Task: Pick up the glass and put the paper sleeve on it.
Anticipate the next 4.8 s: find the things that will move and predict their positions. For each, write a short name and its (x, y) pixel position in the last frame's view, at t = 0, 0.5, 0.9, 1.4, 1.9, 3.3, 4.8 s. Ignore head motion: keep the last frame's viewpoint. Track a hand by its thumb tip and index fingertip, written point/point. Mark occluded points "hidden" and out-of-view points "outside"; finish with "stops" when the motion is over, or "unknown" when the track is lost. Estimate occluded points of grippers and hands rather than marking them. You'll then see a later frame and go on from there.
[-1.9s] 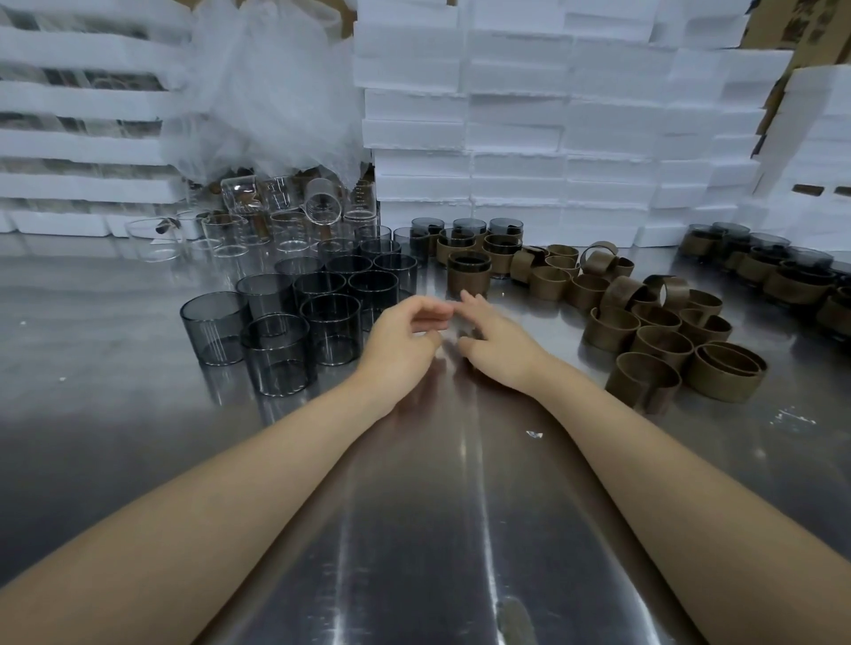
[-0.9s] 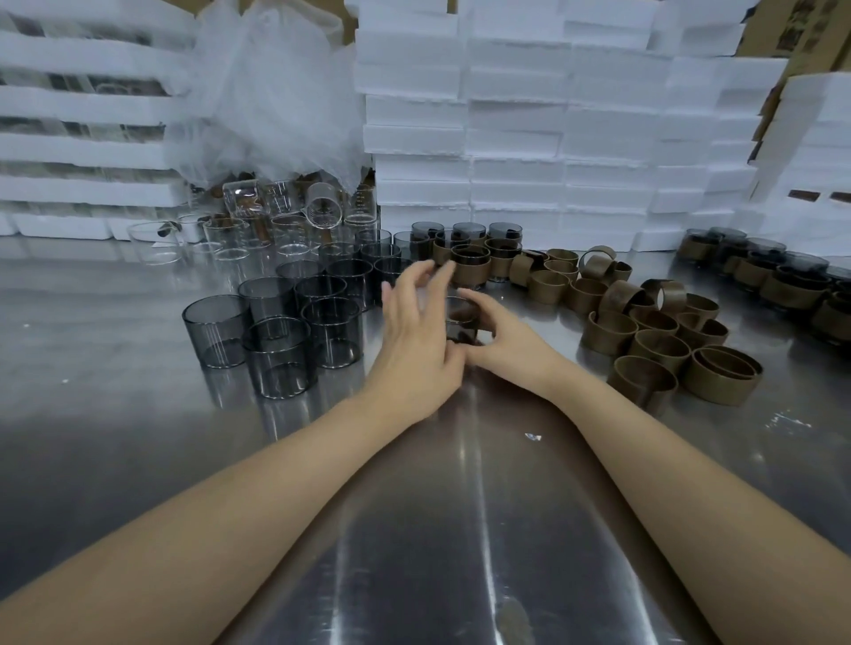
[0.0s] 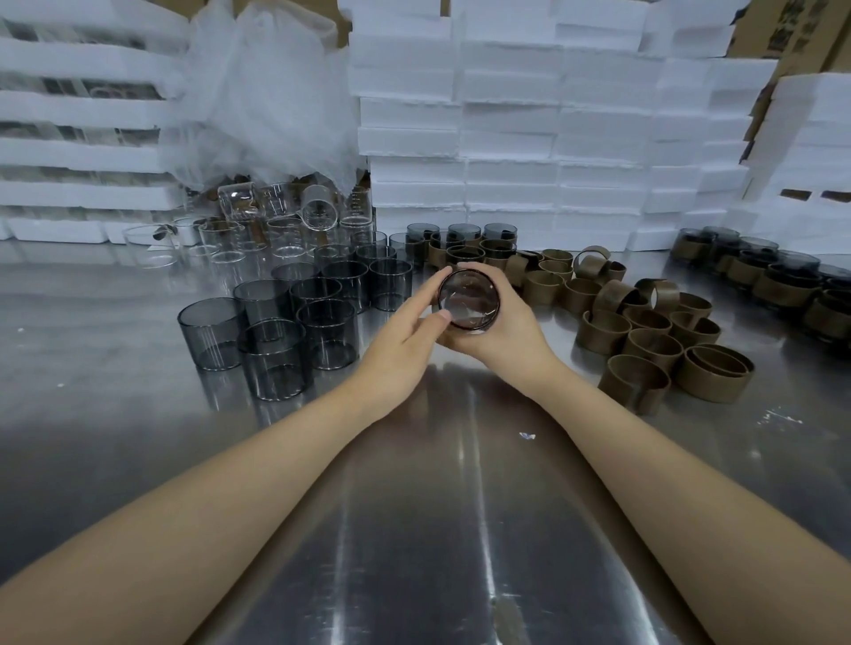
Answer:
smoky ribbed glass: (468, 299) (458, 317) (449, 332) (436, 329) (448, 315) (448, 287) (433, 311)
left hand: (443, 312)/(453, 268) (439, 296)/(447, 296) (451, 304)/(430, 303) (464, 320)/(424, 291) (469, 340)/(448, 295) (394, 271)/(450, 295) (471, 316)/(451, 283)
right hand: (439, 335)/(459, 271) (445, 358)/(439, 289) (446, 349)/(427, 298) (441, 355)/(424, 284) (436, 361)/(432, 302) (422, 312)/(449, 267) (436, 287)/(413, 322)

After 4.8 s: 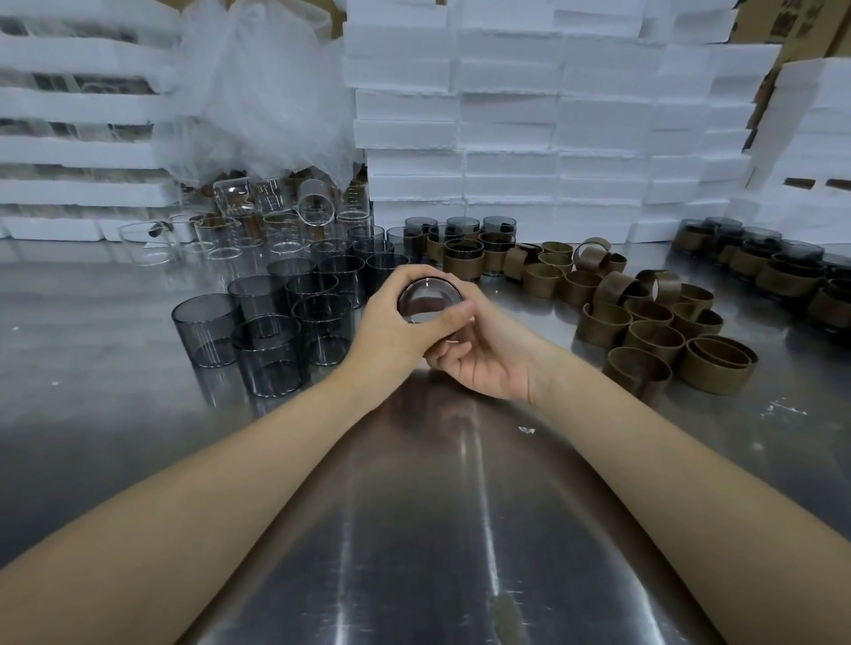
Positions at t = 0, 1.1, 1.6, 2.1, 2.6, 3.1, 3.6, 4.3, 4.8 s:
smoky ribbed glass: (429, 305) (446, 293) (421, 331) (428, 306) (409, 293) (447, 299) (446, 309) (436, 299) (429, 311)
left hand: (469, 308)/(448, 276) (478, 321)/(485, 279) (392, 259)/(407, 244) (378, 268)/(442, 294) (428, 284)/(393, 297) (452, 296)/(430, 302) (457, 304)/(453, 331) (450, 292)/(440, 322) (432, 276)/(447, 290)
right hand: (433, 280)/(409, 316) (448, 322)/(439, 287) (413, 368)/(429, 326) (447, 362)/(419, 289) (424, 354)/(437, 256) (419, 328)/(429, 290) (424, 359)/(420, 298) (419, 338)/(446, 245) (397, 351)/(425, 295)

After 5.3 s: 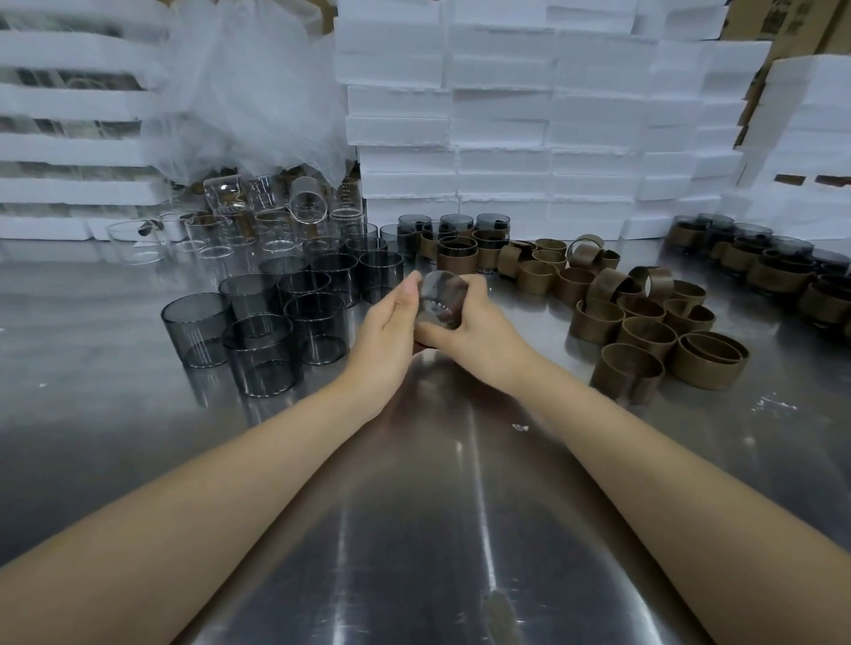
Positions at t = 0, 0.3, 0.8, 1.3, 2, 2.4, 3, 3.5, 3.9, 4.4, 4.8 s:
smoky ribbed glass: (440, 301) (435, 310) (430, 318) (434, 319) (428, 315) (430, 317) (428, 316) (430, 312) (436, 312) (424, 304) (424, 304)
brown paper sleeve: (626, 374) (626, 374) (626, 374) (626, 374) (626, 374) (560, 357) (491, 339) (441, 281) (421, 303) stops
brown paper sleeve: (596, 322) (596, 322) (546, 308) (490, 292) (402, 258) stops
left hand: (409, 279)/(424, 269) (451, 297)/(448, 278) (422, 298)/(433, 281) (429, 305)/(439, 281) (415, 307)/(428, 281) (420, 309)/(433, 281) (421, 305)/(430, 274) (427, 312)/(423, 271) (427, 292)/(433, 279) (414, 294)/(418, 275) (416, 310)/(416, 276)
right hand: (406, 325)/(443, 285) (443, 266)/(438, 308) (540, 301)/(565, 278) (524, 306)/(520, 294) (470, 325)/(463, 310) (550, 345)/(552, 323) (511, 323)/(513, 316) (480, 260)/(468, 260) (461, 278)/(447, 258) (452, 282)/(435, 243) (453, 277)/(437, 295)

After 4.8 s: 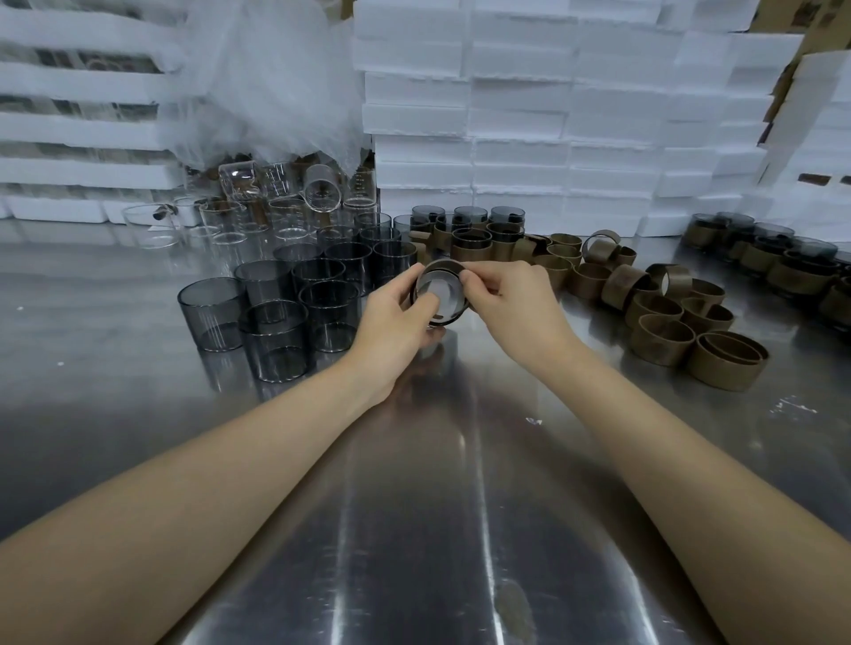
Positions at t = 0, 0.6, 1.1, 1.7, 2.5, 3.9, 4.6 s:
smoky ribbed glass: (439, 295) (446, 296) (461, 285) (470, 293) (463, 295) (455, 291) (478, 297)
brown paper sleeve: (447, 286) (453, 288) (461, 280) (467, 297) (462, 281) (455, 293) (476, 301)
left hand: (431, 300)/(431, 267) (431, 302)/(453, 269) (447, 292)/(444, 264) (448, 267)/(470, 282) (457, 339)/(443, 264) (458, 328)/(428, 277) (448, 334)/(441, 290)
right hand: (469, 268)/(452, 286) (475, 275)/(450, 262) (473, 260)/(456, 276) (480, 254)/(457, 266) (479, 262)/(439, 270) (477, 274)/(457, 259) (461, 286)/(484, 262)

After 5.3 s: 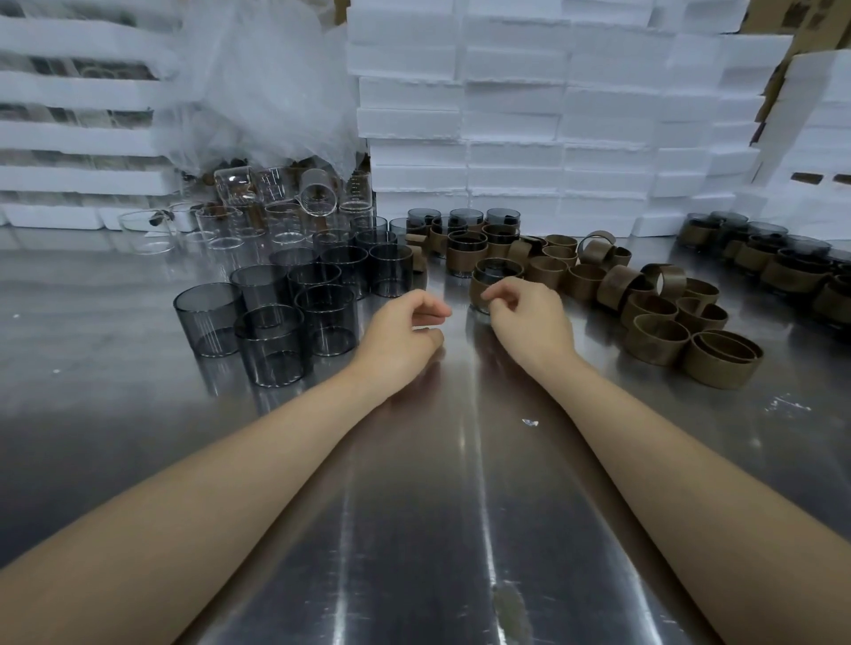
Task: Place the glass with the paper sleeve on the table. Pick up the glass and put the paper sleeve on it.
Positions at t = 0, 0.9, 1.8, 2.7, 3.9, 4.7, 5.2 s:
smoky ribbed glass: (496, 285) (501, 257) stops
smoky ribbed glass: (326, 321) (386, 309) (463, 282) (471, 294) (442, 321) (460, 303) (465, 298)
brown paper sleeve: (493, 290) (502, 266) stops
left hand: (431, 334)/(450, 314) (459, 341)/(471, 259) (471, 322)/(444, 246) (452, 305)/(460, 252) (455, 291)/(427, 296) (473, 325)/(451, 278) (428, 283)/(455, 267)
right hand: (500, 304)/(478, 295) (479, 323)/(470, 304) (444, 314)/(465, 256) (448, 331)/(469, 270) (436, 345)/(423, 286) (448, 350)/(441, 288) (455, 344)/(445, 281)

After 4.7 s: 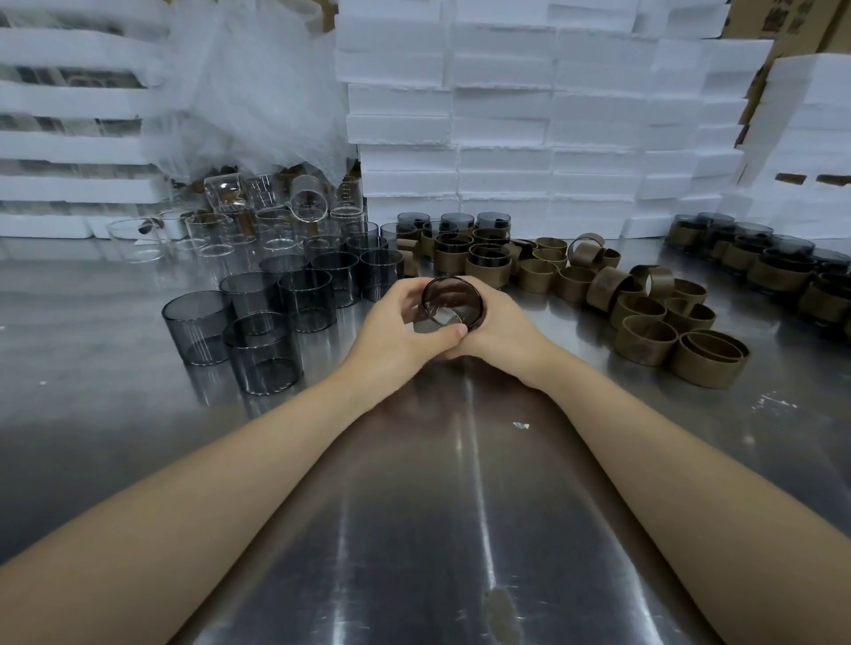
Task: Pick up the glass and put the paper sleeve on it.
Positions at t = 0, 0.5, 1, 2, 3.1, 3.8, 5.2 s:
smoky ribbed glass: (449, 307) (454, 302) (432, 291) (427, 312) (437, 299) hidden (428, 299)
left hand: (463, 329)/(441, 283) (418, 288)/(444, 272) (460, 309)/(433, 258) (451, 286)/(449, 275) (433, 280)/(442, 260) (462, 301)/(449, 246) (447, 292)/(427, 308)
right hand: (439, 354)/(432, 292) (446, 348)/(435, 285) (454, 259)/(394, 315) (439, 276)/(400, 321) (453, 263)/(428, 322) (423, 331)/(426, 287) (405, 352)/(445, 265)

